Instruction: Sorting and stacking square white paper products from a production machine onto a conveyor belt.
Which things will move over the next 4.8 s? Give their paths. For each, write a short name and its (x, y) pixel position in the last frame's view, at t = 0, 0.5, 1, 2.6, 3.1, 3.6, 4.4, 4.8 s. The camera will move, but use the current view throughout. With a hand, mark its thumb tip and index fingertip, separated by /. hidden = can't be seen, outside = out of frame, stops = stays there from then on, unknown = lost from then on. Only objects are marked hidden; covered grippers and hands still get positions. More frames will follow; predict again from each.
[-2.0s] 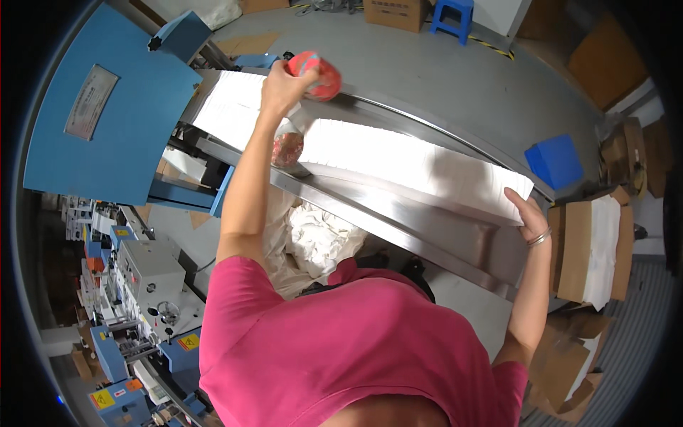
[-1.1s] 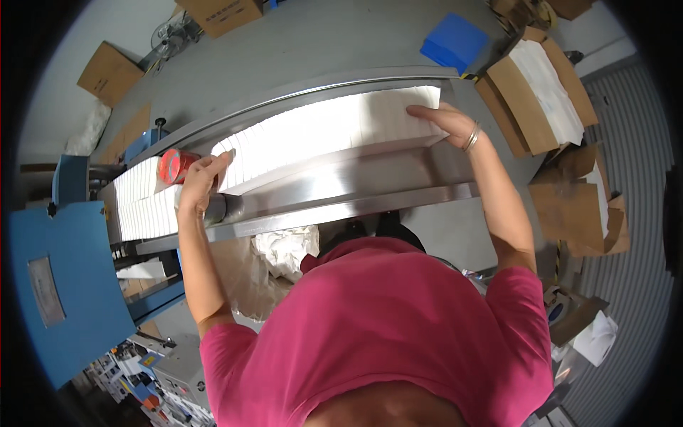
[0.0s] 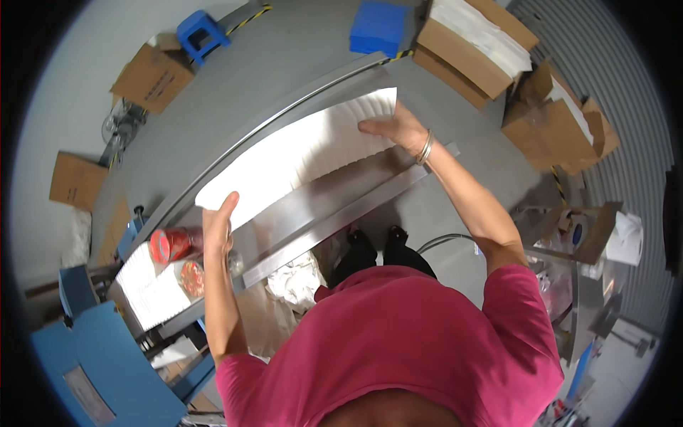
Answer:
long row of white napkins: (297, 158) (475, 153) (573, 298) (586, 309) (587, 313) (584, 311) (573, 304) (582, 311)
left hand: (235, 194)/(223, 181) (375, 158)/(359, 123) (567, 246)/(571, 222) (597, 290)/(589, 279) (597, 285)/(591, 271) (596, 285)/(590, 268) stops
right hand: (363, 125)/(365, 96) (541, 211)/(567, 178) (566, 339)/(578, 339) (588, 332)/(586, 327) (594, 338)/(591, 335) (591, 340)/(585, 336) (584, 344)/(578, 338) (590, 339)/(584, 337)

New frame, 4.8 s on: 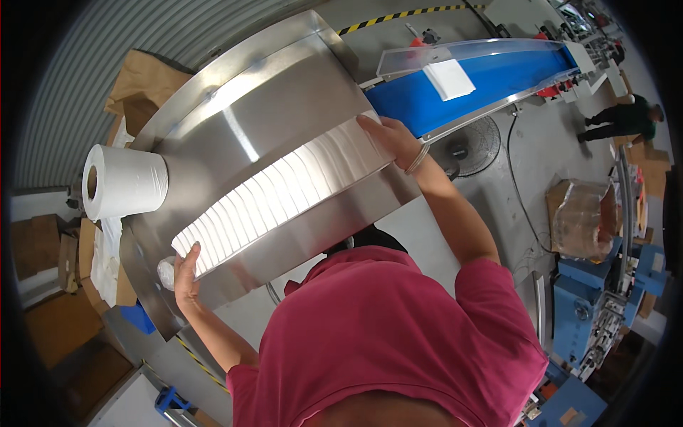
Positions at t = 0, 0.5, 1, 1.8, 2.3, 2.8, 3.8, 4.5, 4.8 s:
long row of white napkins: (281, 191) (280, 191) (278, 190) (274, 193) (284, 184) (289, 182) (291, 178) (285, 183) (301, 174)
small white napkin stack: hidden (402, 101) (555, 57) (555, 57) (555, 57) (555, 57) hidden hidden hidden
small white napkin stack: hidden hidden hidden (372, 127) (558, 68) stops
small white napkin stack: hidden hidden hidden hidden hidden (396, 107) (540, 66) stops
small white napkin stack: hidden hidden hidden hidden hidden hidden (393, 108) (474, 72) (474, 72)
small white napkin stack: hidden hidden hidden hidden hidden hidden hidden (377, 127) (422, 86)
left hand: (195, 246)/(189, 240) (194, 247)/(191, 238) (195, 245)/(191, 235) (197, 245)/(195, 235) (209, 237)/(204, 225) (214, 236)/(209, 223) (218, 230)/(213, 218) (221, 229)/(215, 217) (227, 223)/(220, 211)
right hand: (362, 119)/(364, 129) (408, 106)/(396, 109) (359, 124)/(356, 132) (364, 142)/(375, 132) (358, 125)/(356, 129) (409, 104)/(393, 110) (401, 110)/(392, 112) (377, 136)/(378, 129) (385, 109)/(370, 120)

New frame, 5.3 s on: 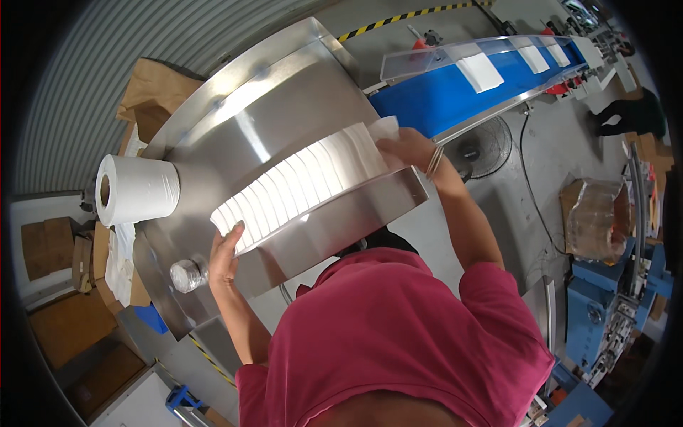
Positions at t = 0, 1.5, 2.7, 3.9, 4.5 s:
long row of white napkins: (299, 184) (321, 169) (325, 165) (322, 166) (328, 162)
small white napkin stack: (384, 131) (520, 62) (520, 62) hidden hidden
small white napkin stack: hidden (397, 116) (562, 55) stops
small white napkin stack: hidden hidden hidden (393, 121) (553, 57)
left hand: (240, 225)/(234, 214) (262, 207)/(255, 196) (273, 197)/(259, 194) (283, 191)/(265, 191) (291, 184)/(279, 180)
right hand: (382, 138)/(385, 136) (384, 114)/(380, 122) (386, 110)/(375, 122) (378, 128)/(383, 123) (371, 116)/(371, 124)

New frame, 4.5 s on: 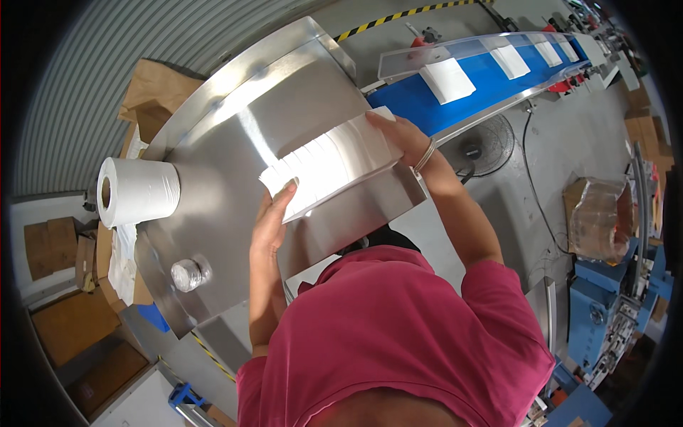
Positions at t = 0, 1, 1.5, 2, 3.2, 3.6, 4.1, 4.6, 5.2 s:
long row of white napkins: (329, 162) (335, 160) (343, 156) hidden (341, 155) (342, 154) (343, 152) (346, 155) (339, 154)
small white napkin stack: hidden hidden hidden (393, 121) (511, 62) stops
small white napkin stack: hidden hidden hidden hidden hidden (378, 121) (531, 56) stops
small white napkin stack: hidden hidden hidden hidden hidden hidden hidden (405, 104) (481, 68)
left hand: (292, 185)/(280, 181) (298, 182)/(278, 184) (307, 177)/(282, 185) unknown
right hand: (372, 116)/(372, 124) (376, 112)/(371, 121) (389, 106)/(378, 119) (387, 121)/(390, 123) (363, 121)/(360, 118) (380, 122)/(380, 122) (358, 122)/(358, 119) (410, 102)/(403, 108) (364, 129)/(373, 124)

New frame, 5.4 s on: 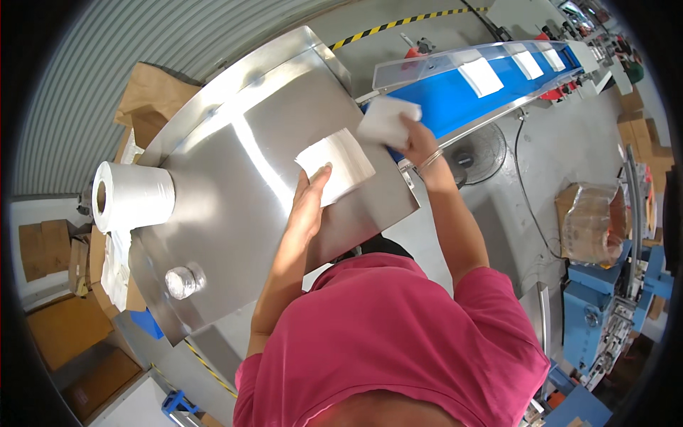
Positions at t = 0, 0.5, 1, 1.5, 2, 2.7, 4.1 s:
long row of white napkins: (336, 164) (337, 158) (330, 165) (339, 160) (316, 162) (349, 152) hidden
small white napkin stack: (387, 121) (437, 90) (437, 90) (437, 90) (437, 90) (437, 90) hidden
small white napkin stack: hidden hidden (351, 140) (441, 90) (441, 90) (441, 90) hidden
small white napkin stack: hidden hidden hidden hidden (336, 145) (476, 82) hidden
left hand: (329, 167)/(302, 177) (338, 162)/(310, 171) (334, 164)/(312, 169) (336, 163)/(326, 158) (340, 163)/(326, 154) (345, 170)/(338, 140) (248, 297)/(265, 272)
right hand: (398, 120)/(395, 120) (339, 133)/(345, 136) (354, 144)/(364, 137) (352, 137)/(349, 139) (341, 162)/(354, 146) (431, 100)/(438, 114) (264, 291)/(256, 286)

